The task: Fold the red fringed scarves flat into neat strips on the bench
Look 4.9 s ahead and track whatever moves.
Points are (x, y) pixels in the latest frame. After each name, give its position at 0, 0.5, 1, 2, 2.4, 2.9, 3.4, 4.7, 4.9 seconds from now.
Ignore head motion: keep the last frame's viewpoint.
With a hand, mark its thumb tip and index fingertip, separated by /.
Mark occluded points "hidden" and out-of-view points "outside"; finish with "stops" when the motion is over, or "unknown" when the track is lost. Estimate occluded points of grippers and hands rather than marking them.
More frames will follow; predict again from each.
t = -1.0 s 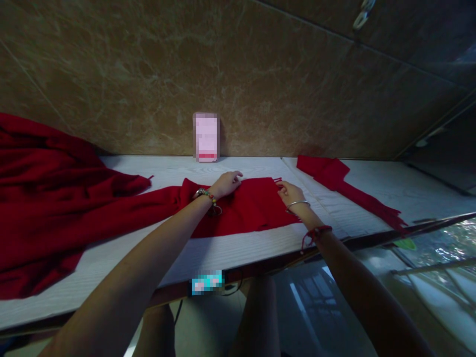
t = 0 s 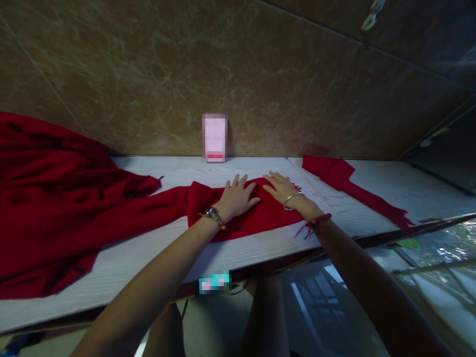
right hand: (264, 187)/(262, 177) (265, 187)/(262, 180) (285, 185)/(283, 179) (285, 185)/(282, 175) (272, 191)/(267, 184) (267, 193)/(262, 182) (273, 193)/(271, 184) (278, 190)/(274, 182) (281, 189)/(277, 182)

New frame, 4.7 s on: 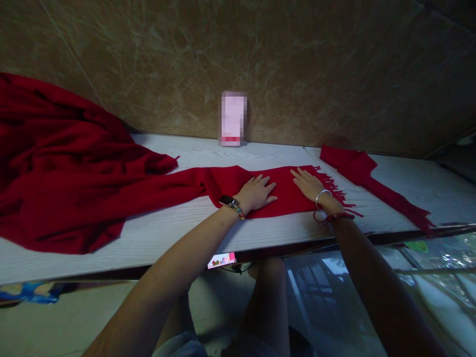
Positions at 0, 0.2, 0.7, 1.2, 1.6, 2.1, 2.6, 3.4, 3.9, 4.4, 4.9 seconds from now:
right hand: (292, 179)/(289, 171) (296, 179)/(292, 171) (300, 179)/(297, 171) (297, 179)/(295, 172) (276, 176)/(272, 171) (276, 178)/(270, 173) (271, 180)/(266, 173) (296, 179)/(291, 171) (300, 173)/(297, 166) (315, 172)/(314, 166) (322, 192)/(315, 182)

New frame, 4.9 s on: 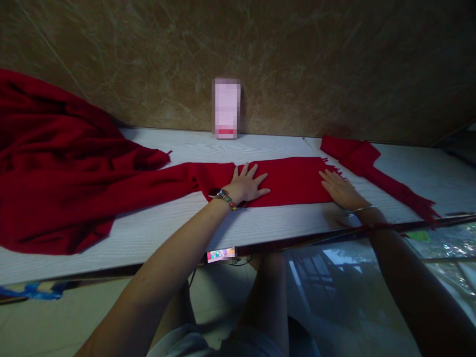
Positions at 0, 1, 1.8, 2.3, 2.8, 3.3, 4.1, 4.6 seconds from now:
red fringed scarf: (237, 184) (238, 184) (238, 184) (238, 185) (238, 185) (236, 184) (228, 184) (223, 186)

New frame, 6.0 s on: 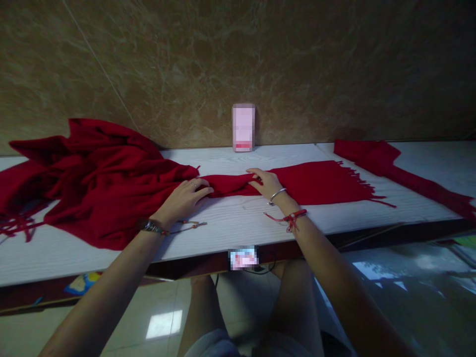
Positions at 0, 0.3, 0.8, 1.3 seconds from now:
left hand: (207, 195)/(212, 192) (198, 187)/(208, 185) (239, 191)/(247, 187) (254, 193)/(254, 193)

